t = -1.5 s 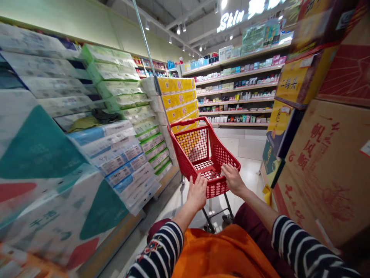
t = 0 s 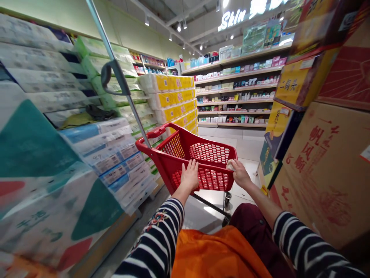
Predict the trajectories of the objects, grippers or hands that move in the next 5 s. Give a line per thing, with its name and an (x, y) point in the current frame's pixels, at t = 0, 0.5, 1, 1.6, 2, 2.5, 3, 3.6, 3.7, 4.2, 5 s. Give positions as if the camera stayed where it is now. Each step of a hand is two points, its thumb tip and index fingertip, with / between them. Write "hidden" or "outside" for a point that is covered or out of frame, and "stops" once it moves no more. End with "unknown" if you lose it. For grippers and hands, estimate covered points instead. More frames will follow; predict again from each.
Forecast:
small white wiping cloth: (230, 165) (224, 163) (213, 164) (200, 162) (206, 162) (197, 162) (183, 162) (170, 157) (181, 160) (216, 164) (229, 166)
left hand: (196, 178)/(198, 162) (187, 177)/(187, 161) (186, 178)/(187, 162) (185, 178)/(185, 163) (177, 176)/(177, 161) (171, 176)/(171, 159) (164, 173)/(164, 157) (152, 171)/(153, 157) (158, 171)/(160, 156) (171, 173)/(175, 160) (183, 179)/(181, 162)
right hand: (235, 172)/(229, 160) (227, 173)/(221, 161) (218, 174)/(211, 163) (205, 172)/(198, 161) (209, 171)/(203, 159) (201, 171)/(195, 160) (188, 170)/(181, 159) (174, 167)/(167, 158) (186, 170)/(177, 160) (221, 173)/(215, 164) (230, 177)/(225, 166)

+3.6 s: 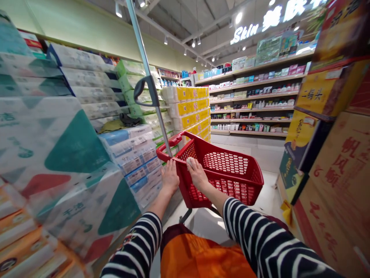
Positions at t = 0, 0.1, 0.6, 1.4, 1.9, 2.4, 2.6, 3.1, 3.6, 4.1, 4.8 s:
small white wiping cloth: (190, 162) (200, 165) (235, 171) (249, 174) (226, 170) (217, 173) (222, 175) (228, 174) (254, 175) (240, 175) (228, 171)
left hand: (174, 174)/(174, 161) (180, 174)/(181, 160) (191, 177)/(194, 165) (202, 184)/(200, 167) (212, 179)/(209, 164) unknown
right hand: (194, 172)/(187, 162) (205, 175)/(197, 165) (241, 181)/(234, 171) (250, 186)/(245, 174) (232, 175)/(226, 170) (219, 184)/(213, 172) (229, 178)/(222, 171) (235, 183)/(225, 174) (257, 183)/(248, 173) (246, 183)/(236, 174) (235, 181)/(225, 171)

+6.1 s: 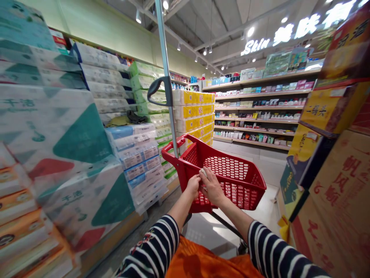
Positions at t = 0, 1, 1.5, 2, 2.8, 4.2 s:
small white wiping cloth: (203, 172) (180, 161) (189, 186) (199, 187) (219, 191) (257, 189)
left hand: (205, 177)/(206, 175) (175, 189)/(172, 175) (179, 197)/(178, 183) (188, 198)/(188, 184) (206, 206)/(206, 188) (232, 204)/(235, 190)
right hand: (204, 184)/(198, 172) (183, 175)/(175, 169) (192, 192)/(185, 189) (203, 195)/(195, 190) (225, 199)/(215, 191) (259, 200)/(253, 188)

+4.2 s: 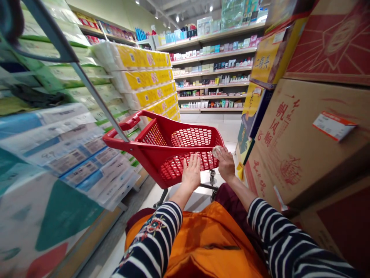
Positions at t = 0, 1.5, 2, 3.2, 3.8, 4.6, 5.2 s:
small white wiping cloth: (217, 151) (182, 153) (171, 150) (147, 152) (134, 152) (134, 142) (163, 146)
left hand: (197, 171)/(199, 158) (179, 170)/(178, 156) (168, 168)/(167, 154) (140, 168)/(140, 154) (132, 175)/(130, 158) (132, 169)/(127, 153) (159, 164)/(159, 149)
right hand: (219, 160)/(214, 151) (187, 161)/(179, 154) (178, 158)/(168, 152) (155, 160)/(143, 156) (142, 161)/(130, 157) (141, 152)/(131, 145) (169, 153)/(162, 146)

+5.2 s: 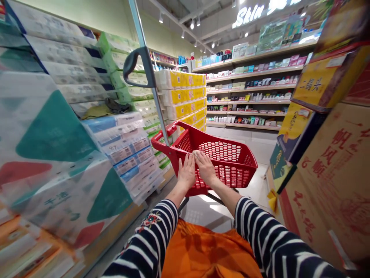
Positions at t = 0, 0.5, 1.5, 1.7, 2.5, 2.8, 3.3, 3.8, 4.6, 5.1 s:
small white wiping cloth: (197, 154) (210, 154) (253, 163) (239, 159) (233, 157) (207, 153) (170, 141) (169, 116) (172, 141) (169, 116)
left hand: (191, 170)/(192, 156) (201, 173)/(202, 159) (218, 183)/(221, 169) (219, 178)/(221, 165) (195, 167)/(194, 152) (194, 168)/(195, 152) (172, 151)/(163, 136) (174, 144)/(164, 129) (172, 153)/(164, 139) (175, 148)/(165, 134)
right hand: (201, 162)/(196, 154) (216, 165)/(208, 156) (254, 171)/(250, 161) (241, 166)/(236, 158) (235, 165)/(228, 156) (213, 162)/(204, 153) (177, 148)/(165, 144) (176, 127)/(166, 122) (179, 148)/(170, 145) (175, 126)/(165, 121)

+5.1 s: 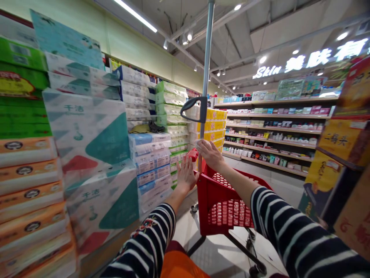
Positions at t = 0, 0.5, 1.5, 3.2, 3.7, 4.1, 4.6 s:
red shopping cart: (230, 196) (225, 195) (232, 193) (242, 194) (240, 192) (239, 189) (239, 193)
small white wiping cloth: (199, 144) (199, 136) (224, 189) (240, 180) (255, 186) (267, 185) (259, 180)
left hand: (198, 173)/(192, 158) (198, 170)/(191, 154) (197, 178)/(194, 169) (236, 187)/(234, 179) (249, 190)/(243, 185) (245, 189)/(237, 175) (231, 189)/(226, 173)
right hand: (203, 153)/(195, 147) (202, 147)/(195, 141) (231, 202)/(220, 188) (244, 185)/(237, 178) (253, 186)/(247, 184) (261, 185)/(256, 185) (260, 187)/(252, 178)

